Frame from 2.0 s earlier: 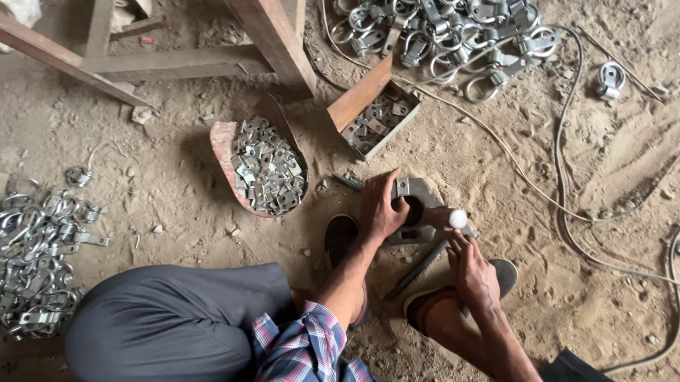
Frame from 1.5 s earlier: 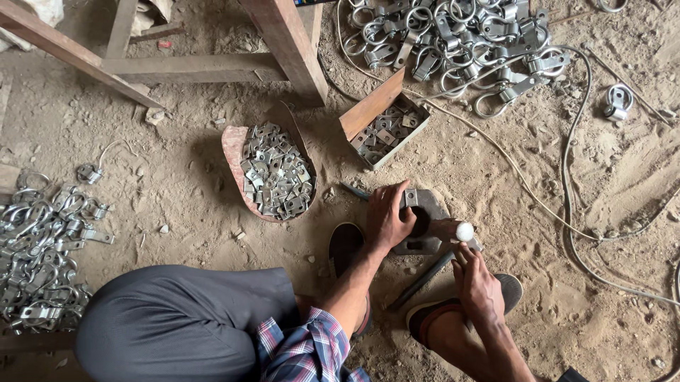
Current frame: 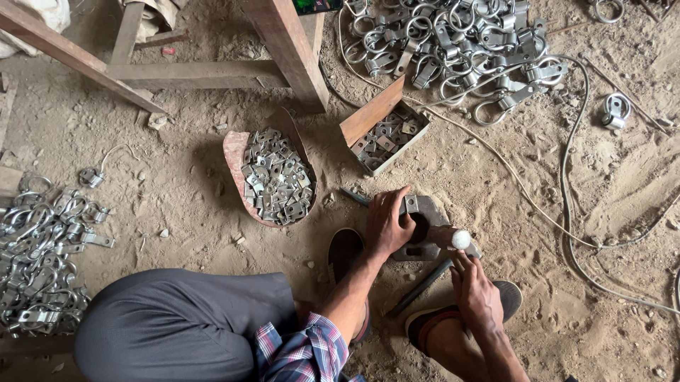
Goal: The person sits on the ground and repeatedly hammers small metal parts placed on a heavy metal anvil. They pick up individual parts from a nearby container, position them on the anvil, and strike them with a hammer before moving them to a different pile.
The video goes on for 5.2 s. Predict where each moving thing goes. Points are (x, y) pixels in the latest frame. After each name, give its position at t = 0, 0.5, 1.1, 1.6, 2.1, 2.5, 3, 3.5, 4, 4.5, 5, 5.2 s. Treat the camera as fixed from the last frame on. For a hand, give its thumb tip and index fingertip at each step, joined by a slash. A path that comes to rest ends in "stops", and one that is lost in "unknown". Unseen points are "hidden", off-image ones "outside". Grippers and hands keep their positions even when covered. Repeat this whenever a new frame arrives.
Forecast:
hammer with wooden handle: (452, 242) (452, 241) (451, 242) (451, 241) (451, 241) (453, 240) (456, 237) (441, 225) (419, 200) (421, 205) (448, 244) (451, 241)
left hand: (406, 213)/(406, 185) (404, 214)/(405, 185) (405, 214)/(406, 185) (409, 215)/(407, 185) (410, 213)/(407, 185) (410, 213)/(407, 184) (408, 212)/(406, 183) (385, 201)/(382, 171) (388, 198)/(385, 172) (392, 209)/(392, 185) (399, 210)/(403, 188) (402, 215)/(413, 202)
right hand: (456, 270)/(467, 255) (456, 270)/(468, 255) (457, 271)/(468, 254) (456, 271)/(467, 254) (457, 272)/(467, 254) (456, 270)/(468, 251) (452, 267)/(470, 253) (444, 250)/(452, 230) (427, 224)/(428, 212) (429, 235)/(431, 213) (452, 272)/(460, 249) (455, 269)/(463, 246)

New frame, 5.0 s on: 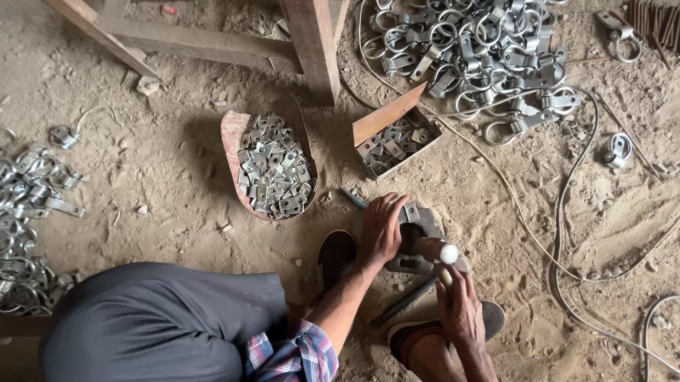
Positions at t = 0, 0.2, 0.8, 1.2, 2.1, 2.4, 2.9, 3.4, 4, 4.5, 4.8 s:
hammer with wooden handle: (438, 256) (441, 253) (433, 252) (432, 252) (433, 252) (433, 252) (433, 249) (430, 247) (431, 245) stops
left hand: (395, 215)/(404, 193) (397, 220)/(411, 209) (411, 222)/(411, 209) (411, 221)/(409, 202) (408, 220)/(409, 197) (407, 220)/(409, 195) (405, 217)/(405, 195) (410, 218)/(405, 193) (401, 214)/(406, 191) (397, 208)/(400, 189) (396, 207)/(399, 190)
right hand: (438, 284)/(449, 263) (441, 281)/(452, 259) (435, 283)/(446, 259) (438, 283)/(448, 260) (439, 284)/(449, 260) (436, 282)/(447, 258) (434, 277)/(446, 255) (430, 275)/(442, 253) (429, 276)/(440, 253) (431, 270)/(444, 252) (428, 268)/(439, 249)

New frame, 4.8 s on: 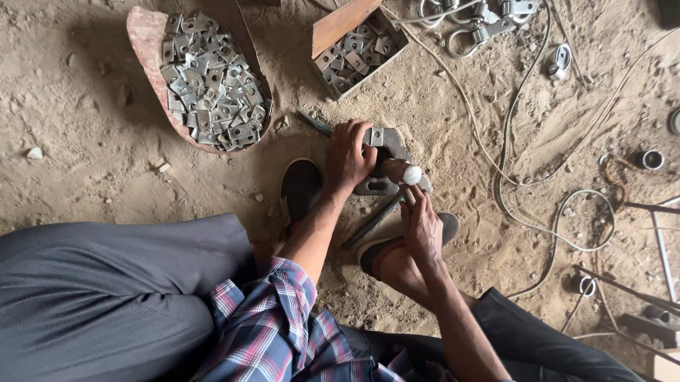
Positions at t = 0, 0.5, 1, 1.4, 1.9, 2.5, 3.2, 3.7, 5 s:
hammer with wooden handle: (405, 177) (419, 129) (399, 134) (395, 137) (417, 153) (420, 179) (414, 174) (398, 181) (393, 186)
left hand: (365, 144)/(368, 124) (356, 143)/(357, 106) (361, 144)/(360, 110) (361, 144)/(359, 107) (364, 151)/(372, 129) (376, 151)/(378, 137) (381, 146)/(376, 135) (380, 151)/(379, 136) (380, 119)/(385, 114)
right hand: (402, 205)/(412, 184) (414, 165)/(427, 146) (402, 165)/(406, 139) (399, 168)/(405, 146) (414, 191)/(424, 168) (420, 209)/(430, 192) (410, 208)/(414, 188) (400, 215)/(400, 191) (399, 221)/(398, 196)

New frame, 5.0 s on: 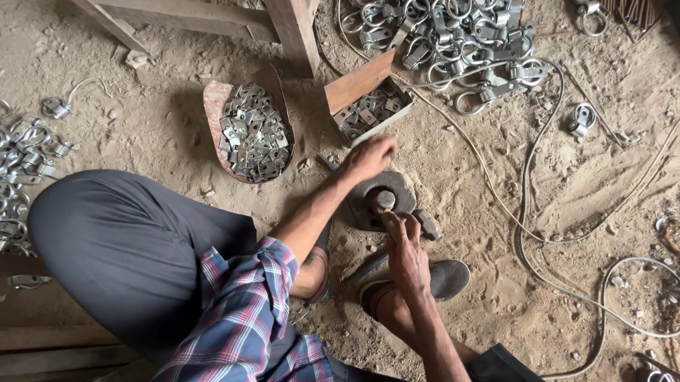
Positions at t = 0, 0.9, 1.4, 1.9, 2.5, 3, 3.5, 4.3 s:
left hand: (389, 154)/(392, 150) (340, 111)/(345, 101) (336, 116)/(343, 112) (334, 122)/(345, 119) (350, 115)/(351, 115) (349, 115)/(356, 117) (293, 111)/(300, 94) (278, 117)/(270, 114)

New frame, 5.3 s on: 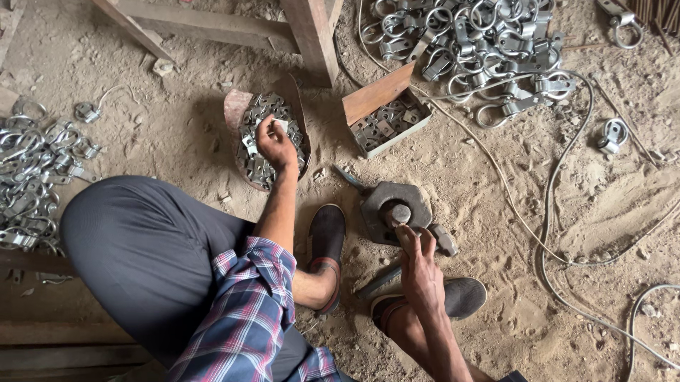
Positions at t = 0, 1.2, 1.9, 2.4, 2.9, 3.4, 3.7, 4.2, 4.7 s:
hammer with wooden handle: (401, 218) (395, 217) (393, 219) (394, 219) (396, 216) (421, 187) (391, 186) (406, 187) (407, 213)
small metal plate with hole: (279, 126) (390, 183) stops
left hand: (276, 123)/(272, 116) (386, 185)/(383, 169) (399, 194)/(392, 177) (395, 198)/(395, 176) (378, 188)/(390, 173) (369, 187)/(373, 160) (365, 184)/(362, 153) (369, 183)/(368, 157) (387, 182)/(384, 174)
right hand: (407, 250)/(406, 227) (398, 248)/(408, 221) (398, 251)/(407, 223) (397, 249)/(415, 228) (399, 251)/(400, 224) (415, 222)/(418, 196) (400, 214)/(398, 190) (409, 218)/(408, 188) (406, 248)/(408, 221)

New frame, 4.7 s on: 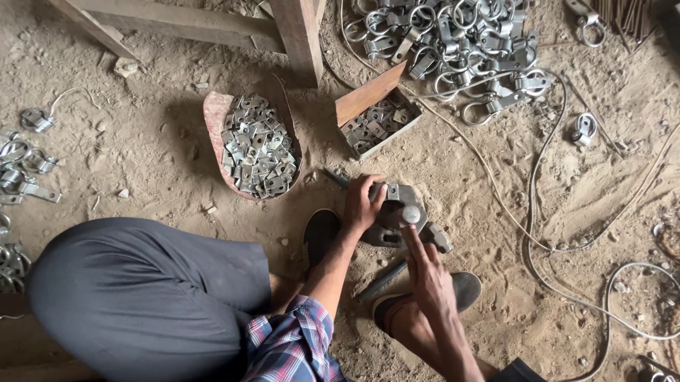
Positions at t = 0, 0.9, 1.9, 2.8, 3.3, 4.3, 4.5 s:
left hand: (385, 186)/(382, 177) (399, 193)/(391, 181) (394, 190)/(392, 176) (392, 184)/(390, 174) (383, 180)/(388, 172) stops

